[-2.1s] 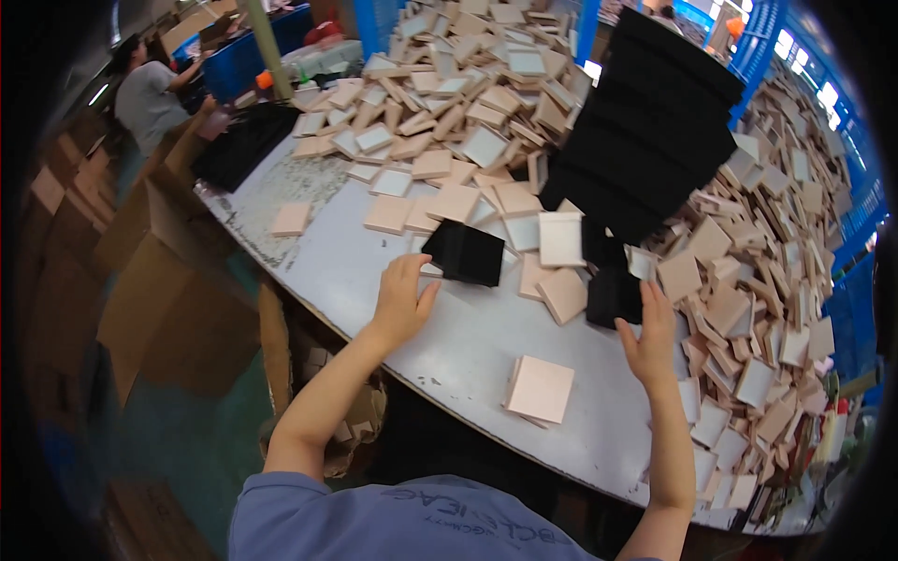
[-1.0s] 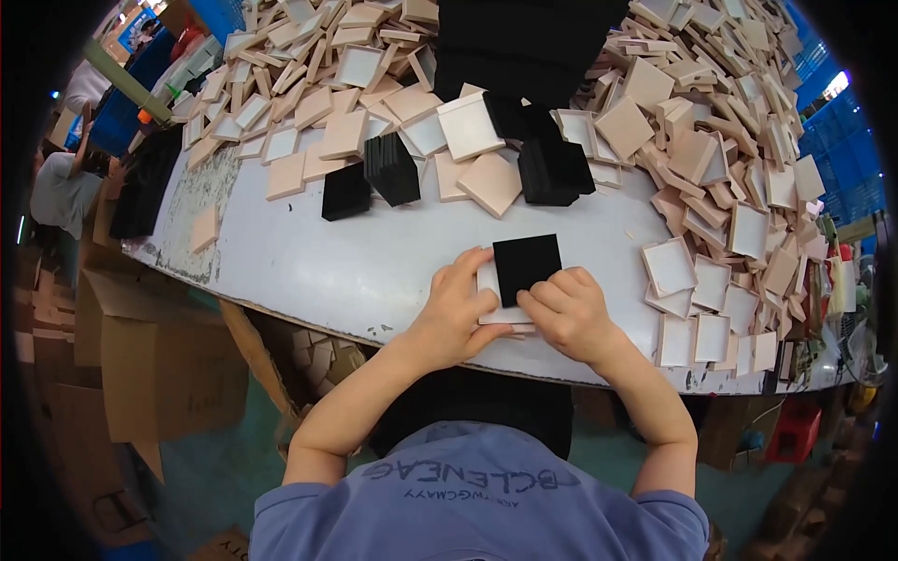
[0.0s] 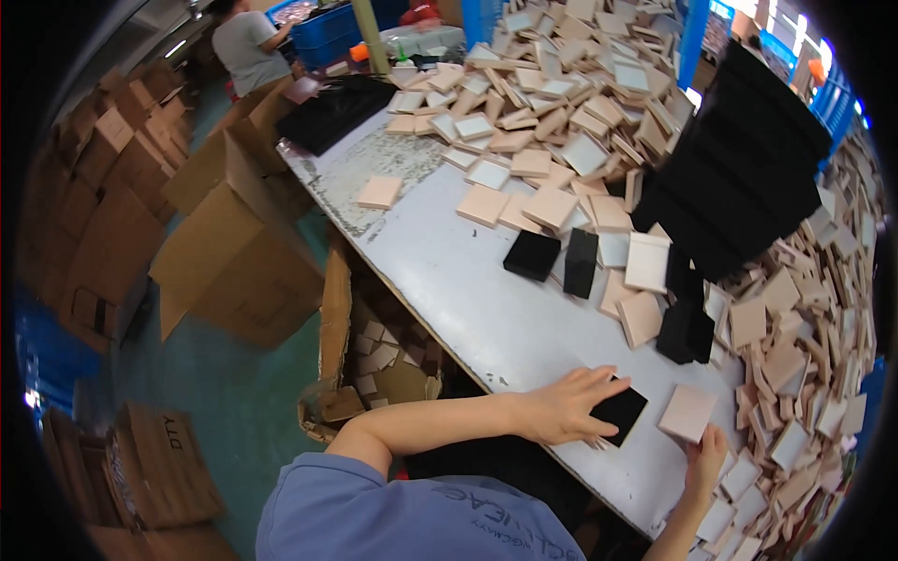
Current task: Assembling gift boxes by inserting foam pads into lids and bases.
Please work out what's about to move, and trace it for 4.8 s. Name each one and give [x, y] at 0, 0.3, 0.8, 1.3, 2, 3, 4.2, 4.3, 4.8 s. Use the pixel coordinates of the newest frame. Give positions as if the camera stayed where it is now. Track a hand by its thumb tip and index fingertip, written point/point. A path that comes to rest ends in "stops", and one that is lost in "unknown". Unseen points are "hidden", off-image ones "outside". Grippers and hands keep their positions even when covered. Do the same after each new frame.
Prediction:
closed pink gift box: [615, 428] [610, 430] [602, 433] [615, 426] [594, 484] [677, 395] stops
closed pink gift box: hidden hidden hidden [611, 412] [614, 396] [584, 439] hidden hidden hidden
pink box base: [615, 418] [616, 413] [616, 407] [602, 403] [596, 421] [596, 406] [580, 420] stops
black foam pad: [617, 412] [621, 407] [617, 403] [601, 398] [596, 419] [597, 405] hidden hidden hidden
pink box lid: [688, 412] [680, 407] [656, 390] [666, 386] [665, 391] hidden [608, 409] [606, 409] [607, 402]
left hand: [590, 442]/[613, 435] [591, 434]/[612, 426] [584, 428]/[620, 399] [579, 419]/[616, 385] [563, 439]/[605, 399] [566, 431]/[592, 390] [556, 429]/[594, 381] [558, 427]/[593, 378] [566, 426]/[595, 371]
right hand: [712, 424]/[705, 430] [665, 432]/[693, 404] [652, 401]/[677, 372] [634, 426]/[668, 374] [624, 422]/[670, 387] [653, 429]/[691, 383] [580, 437]/[599, 397] [578, 438]/[600, 394] [573, 434]/[605, 384]

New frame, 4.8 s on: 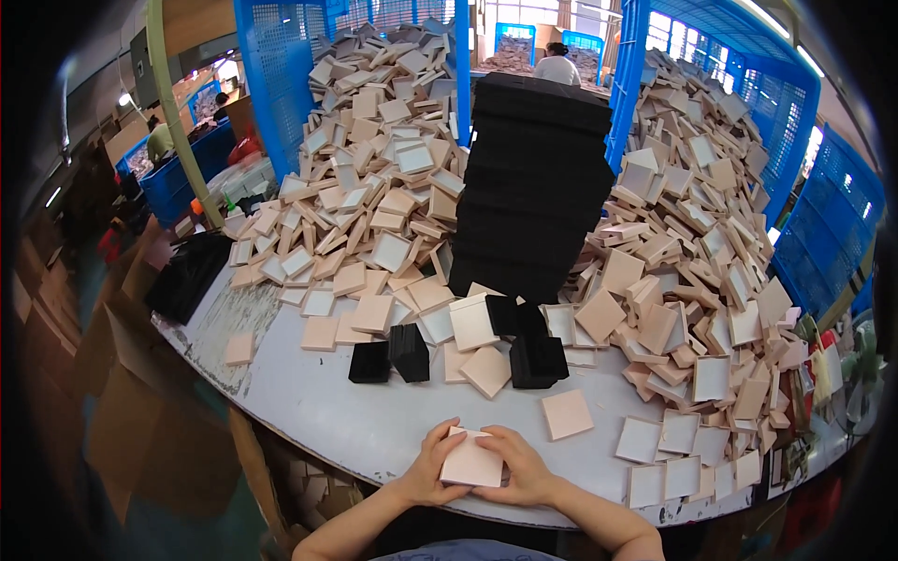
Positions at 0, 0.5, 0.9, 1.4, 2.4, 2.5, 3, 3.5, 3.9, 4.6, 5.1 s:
closed pink gift box: [567, 414] [567, 414] [567, 414] [567, 414] [567, 414] [567, 414] [567, 414] [550, 420] [319, 462] hidden hidden
closed pink gift box: hidden hidden [478, 483] [495, 489] hidden hidden [487, 437] [441, 463] [296, 505] hidden hidden
pink box base: [471, 474] [470, 454] [478, 456] [481, 457] [484, 475] [480, 478] [489, 481] [439, 501] hidden hidden hidden
pink box lid: [473, 459] [490, 446] [509, 439] [504, 438] [487, 460] [483, 466] [490, 467] [438, 488] [293, 496] hidden hidden
stack of black foam pads: [408, 352] [408, 352] [408, 352] [408, 352] [408, 352] [408, 352] [408, 352] [408, 352] [408, 352] [462, 383] [455, 387]
pink box base: [320, 332] [320, 332] [320, 332] [320, 332] [320, 332] [320, 332] [320, 332] [320, 332] [320, 332] [327, 331] [381, 417]
left hand: [470, 487]/[465, 435] [484, 481]/[470, 416] [474, 465]/[477, 445] [488, 484]/[483, 447] [473, 493]/[489, 444] [468, 490]/[486, 452] [476, 485]/[491, 448] [430, 503]/[421, 477] [313, 515]/[267, 498] [339, 342]/[327, 317] [392, 449]/[371, 411]
right hand: [477, 491]/[477, 442] [483, 489]/[503, 428] [500, 482]/[527, 418] [499, 479]/[522, 419] [499, 491]/[480, 460] [495, 499]/[479, 462] [508, 472]/[523, 431] [541, 443]/[565, 403] [380, 447]/[388, 385] [472, 400]/[458, 379] [462, 409]/[456, 386]

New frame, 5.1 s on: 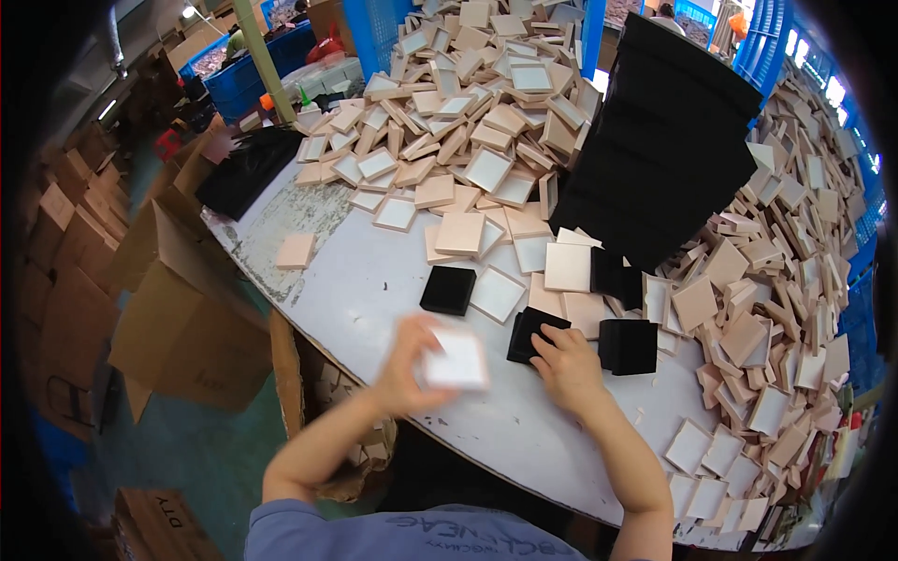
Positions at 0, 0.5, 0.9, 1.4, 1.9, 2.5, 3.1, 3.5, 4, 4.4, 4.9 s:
pink box base: [453, 359] [507, 419] [531, 431] [534, 425] [537, 431] [528, 439] stops
black foam pad: [540, 332] [527, 413] [527, 426] [530, 420] [533, 427] hidden hidden hidden hidden hidden hidden
pink box lid: [688, 446] [688, 446] [688, 446] [625, 434] [590, 422] [532, 430] stops
pink box base: [495, 295] [495, 295] [495, 295] [495, 295] [495, 295] [495, 295] [515, 350] [529, 390] [536, 430] [539, 434] [541, 439]
black foam pad: hidden hidden hidden hidden hidden hidden [523, 321] [567, 324] [541, 426] [541, 430] [542, 436]
pink box lid: hidden hidden hidden hidden hidden hidden hidden hidden hidden [711, 377] [677, 424]
left hand: [451, 392]/[441, 348] [515, 449]/[500, 374] [512, 460]/[526, 406] [514, 452]/[543, 427] [511, 454]/[529, 412] [487, 441]/[503, 385] [454, 284]/[457, 280] [502, 413]/[505, 412] [524, 460]/[534, 409] [532, 464]/[548, 426] [524, 466]/[543, 427]
right hand: [535, 362]/[536, 337] [540, 448]/[537, 435] [589, 443]/[602, 430] [652, 429]/[653, 434] [577, 454]/[612, 408] [519, 455]/[526, 413] [509, 348]/[511, 345] [586, 344]/[587, 337] [538, 467]/[539, 458] [708, 390]/[716, 378] [703, 413]/[705, 410]

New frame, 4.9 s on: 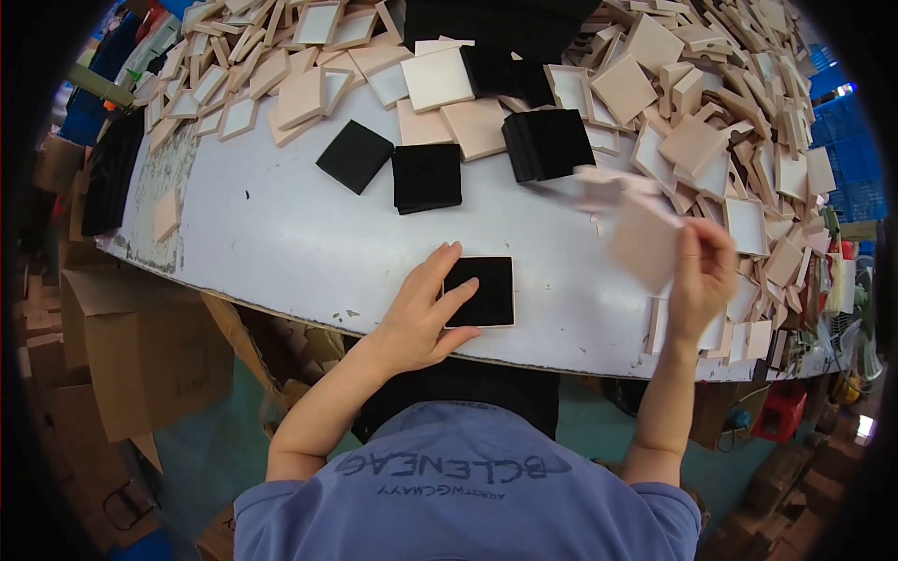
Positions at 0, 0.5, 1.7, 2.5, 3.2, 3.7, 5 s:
pink box lid: [645, 241] [478, 289] [483, 296] [483, 296] hidden hidden hidden
notched pink box lid: [606, 188] [449, 205] [584, 241] [611, 241] [611, 241] [611, 241] hidden
pink box base: [300, 97] [300, 97] [307, 93] [485, 291] [481, 303] [511, 290] [438, 287]
black foam pad: hidden hidden hidden [430, 153] [502, 283] [499, 278] [432, 288]
pink box lid: hidden hidden hidden hidden hidden [652, 202] [442, 244]
left hand: [473, 332]/[473, 280] [473, 336]/[462, 252] [326, 122]/[321, 62] [469, 335]/[488, 274] [496, 328]/[496, 258] [466, 316]/[526, 269] [437, 288]/[422, 211]
right hand: [676, 224]/[678, 219] [493, 271]/[495, 250] [602, 222]/[602, 206] [458, 172]/[456, 163] [610, 244]/[618, 211] [617, 237]/[640, 200] [452, 289]/[447, 237]

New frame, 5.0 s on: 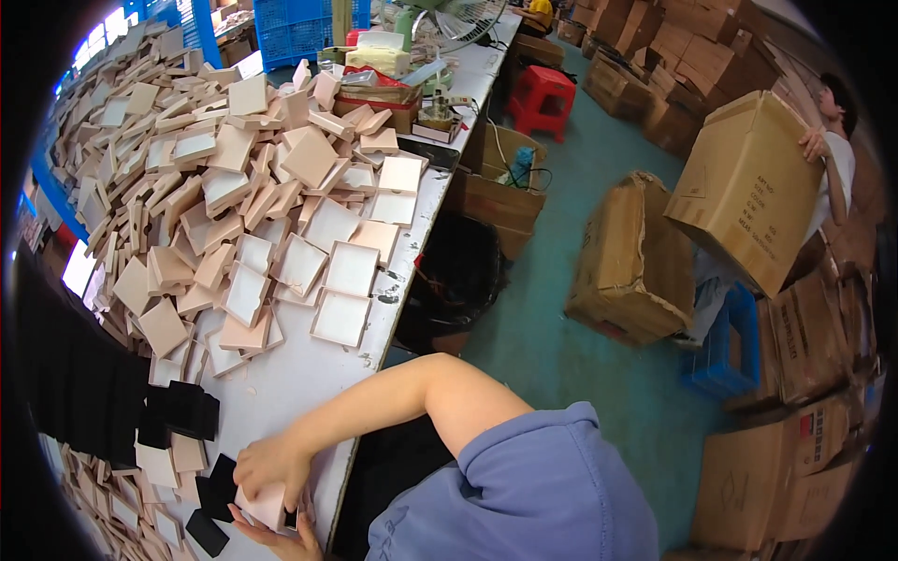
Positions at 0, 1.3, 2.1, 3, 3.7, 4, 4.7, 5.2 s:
pink box base: [281, 522] outside hidden hidden hidden hidden hidden hidden
pink box lid: [262, 503] outside hidden hidden hidden hidden hidden hidden
pink box base: [167, 527] [167, 527] [167, 525] [281, 487] [300, 476] [304, 482] stops
black foam pad: hidden hidden [193, 415] [282, 478] [305, 471] [308, 480] stops
pink box lid: hidden [244, 333] [244, 333] [244, 333] [242, 324] [248, 331] [244, 327] [266, 429]
left hand: [293, 516]/[233, 515] outside [192, 542]/[189, 543] [332, 498]/[262, 490] [335, 489]/[285, 458] [335, 494]/[285, 480] [334, 500]/[285, 492] [337, 502]/[282, 492]
right hand: [299, 503]/[258, 498] [243, 419]/[198, 391] [212, 423]/[199, 421] [320, 499]/[318, 494] [273, 337]/[260, 323] [276, 354]/[265, 312] [269, 356]/[257, 308] [307, 437]/[254, 413]

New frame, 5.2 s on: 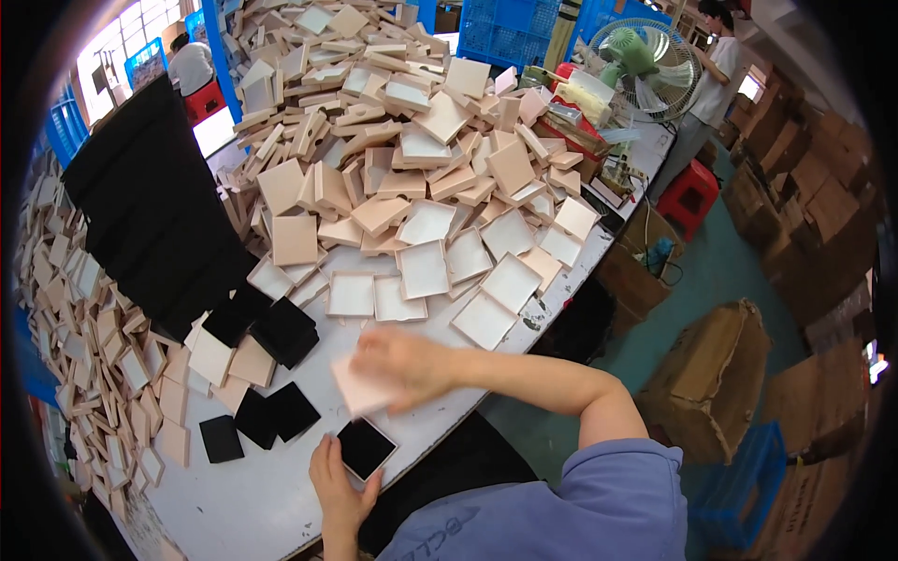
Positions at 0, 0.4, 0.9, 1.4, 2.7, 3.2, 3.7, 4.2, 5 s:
pink box lid: [365, 381] [348, 441] [302, 463] [302, 463] [302, 463] [302, 463] [302, 463] [302, 463] hidden
pink box base: hidden [230, 388] [230, 388] [216, 356] [373, 432] [378, 444] [382, 438] [378, 439] hidden
black foam pad: [290, 411] [290, 411] [290, 411] [285, 398] [371, 429] [379, 445] hidden hidden hidden
pink box lid: hidden hidden hidden hidden [375, 272] [362, 412] [374, 426] stops
pink box base: [253, 362] [253, 362] [253, 362] [253, 362] [253, 362] [253, 362] [253, 362] [271, 356] [358, 433]
left hand: [379, 474]/[333, 441] [390, 460]/[350, 419] [255, 402]/[226, 377] [230, 374]/[199, 336] [402, 457]/[360, 418] [402, 458]/[323, 422] [406, 461]/[353, 414] [303, 373]/[262, 328] [392, 459]/[338, 421]
right hand: [396, 406]/[359, 361] [410, 454]/[365, 444] [335, 418]/[304, 392] [310, 398]/[294, 387] [393, 296]/[396, 295] [386, 421]/[361, 385] [412, 444]/[370, 416] [328, 340]/[302, 325] [343, 339]/[331, 336]

